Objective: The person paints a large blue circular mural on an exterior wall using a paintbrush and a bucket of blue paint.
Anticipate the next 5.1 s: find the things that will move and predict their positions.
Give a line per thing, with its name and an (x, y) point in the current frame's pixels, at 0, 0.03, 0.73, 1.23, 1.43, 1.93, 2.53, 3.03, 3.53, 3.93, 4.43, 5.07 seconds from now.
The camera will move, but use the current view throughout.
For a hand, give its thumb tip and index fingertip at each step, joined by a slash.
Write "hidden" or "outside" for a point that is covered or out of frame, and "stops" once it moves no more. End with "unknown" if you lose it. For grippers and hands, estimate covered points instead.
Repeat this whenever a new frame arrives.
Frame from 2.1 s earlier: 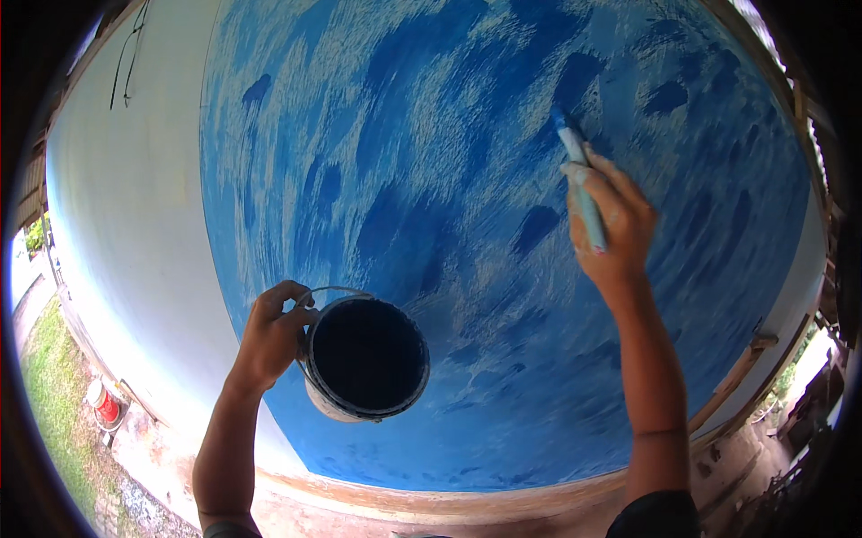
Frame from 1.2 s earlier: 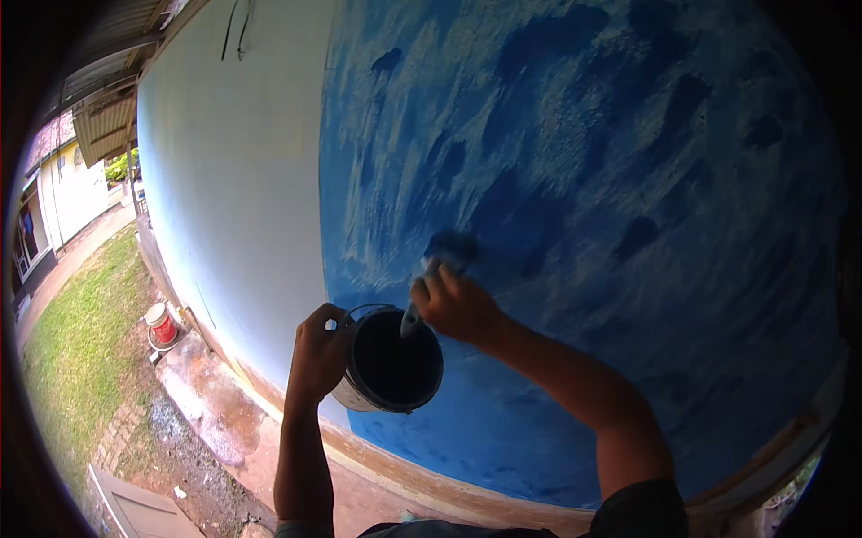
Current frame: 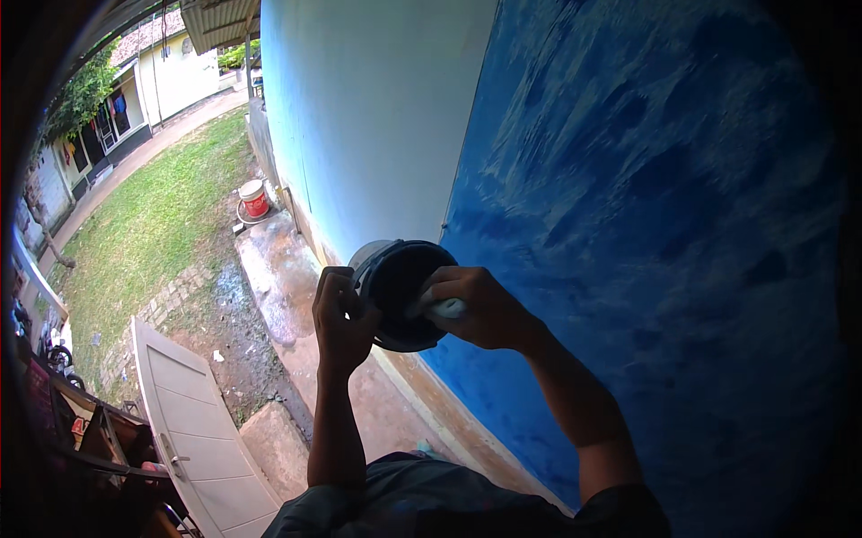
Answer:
white bucket of blue paint: (403, 293) (404, 296) (422, 301) (435, 298) (446, 292) (450, 302) (454, 306) (412, 302) (406, 312) (418, 297) (408, 295) (402, 290)
paintbrush with pale handle: (434, 308) (431, 312) (482, 278) (473, 303) (464, 316) (527, 287) (576, 252) (556, 231) (525, 218) (494, 257) (531, 197) (512, 186)
left hand: (372, 307)/(357, 292) (371, 308)/(355, 294) (383, 312)/(369, 304) (407, 314)/(391, 310) (418, 313)/(401, 313) (420, 314)/(404, 310) (426, 313)/(413, 301) (386, 313)/(375, 302) (382, 318)/(370, 301) (391, 301)/(376, 281) (380, 297)/(365, 280) (375, 287)/(361, 267)
right hand: (434, 319)/(426, 308) (431, 321)/(421, 311) (466, 283)/(466, 280) (467, 308)/(463, 297) (455, 318)/(450, 306) (523, 282)/(523, 277) (562, 267)/(565, 255) (546, 253)/(548, 233) (521, 234)/(519, 213) (486, 264)/(488, 262) (514, 210)/(515, 201) (499, 196)/(499, 186)

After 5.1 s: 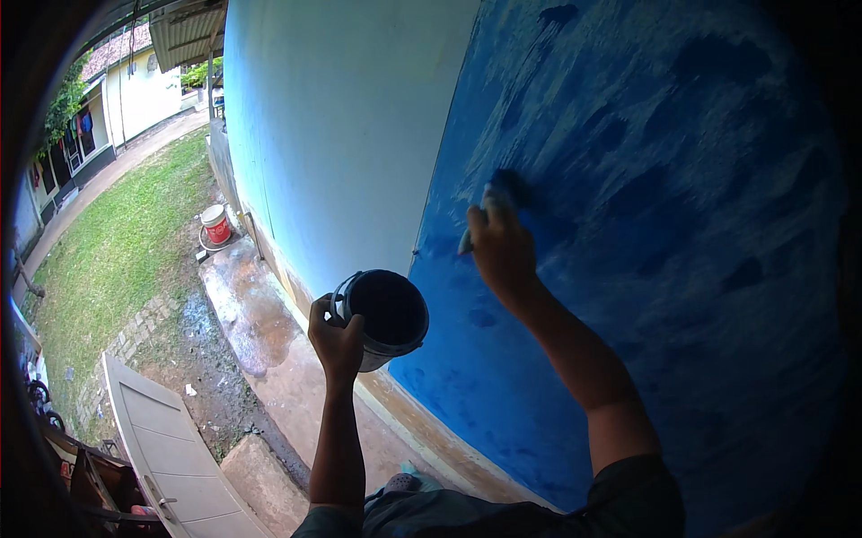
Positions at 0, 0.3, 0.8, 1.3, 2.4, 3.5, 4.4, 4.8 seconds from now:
white bucket of blue paint: (381, 319) (383, 325) (383, 319) (379, 321) (400, 336) (394, 315) (395, 329) (407, 323)
paintbrush with pale handle: (489, 208) (437, 260) (469, 217) (471, 152) (471, 310) (454, 325) (410, 339) (446, 308)
left hand: (353, 318)/(337, 298) (357, 320)/(339, 303) (356, 319)/(339, 302) (356, 315)/(336, 296) (378, 327)/(366, 312) (364, 325)/(349, 306) (366, 338)/(349, 323) (380, 331)/(363, 314)
right hand: (476, 218)/(476, 209) (432, 272)/(435, 267) (449, 233)/(451, 229) (456, 177)/(458, 175) (467, 328)/(466, 323) (454, 340)/(437, 326) (408, 347)/(388, 339) (438, 310)/(434, 305)

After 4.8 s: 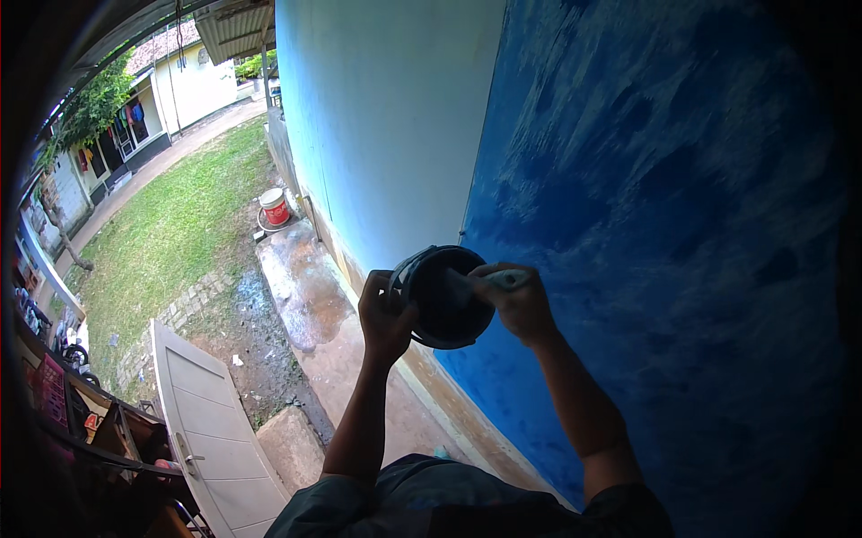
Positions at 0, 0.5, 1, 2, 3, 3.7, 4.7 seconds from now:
white bucket of blue paint: (443, 296) (498, 285) (603, 175) (553, 111) (564, 135) (455, 144) (422, 162)
paintbrush with pale handle: (481, 284) (529, 278) (699, 80) hidden (633, 50) (582, 71) outside
left hand: (416, 302)/(401, 285) (462, 276)/(452, 252) (555, 99)/(554, 96) (540, 28)/(530, 29) (538, 54)/(537, 43) (437, 79)/(430, 71) (395, 106)/(386, 94)
right hand: (473, 284)/(470, 280) (522, 278)/(518, 273) (703, 99)/(692, 71) unknown

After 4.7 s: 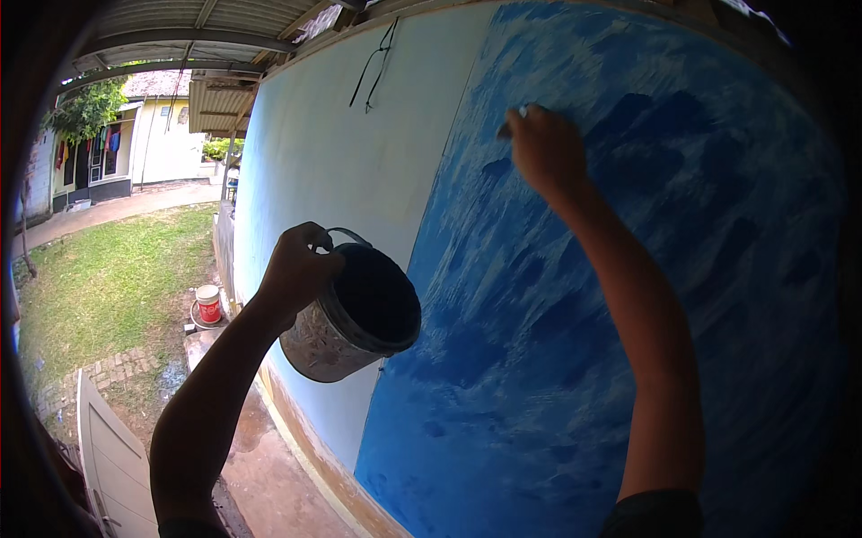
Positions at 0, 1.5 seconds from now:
white bucket of blue paint: (350, 313) (393, 334)
paintbrush with pale handle: (519, 121) (592, 211)
left hand: (334, 265)/(329, 250) (377, 284)/(374, 267)
right hand: (508, 143)/(514, 133) (573, 227)/(577, 227)

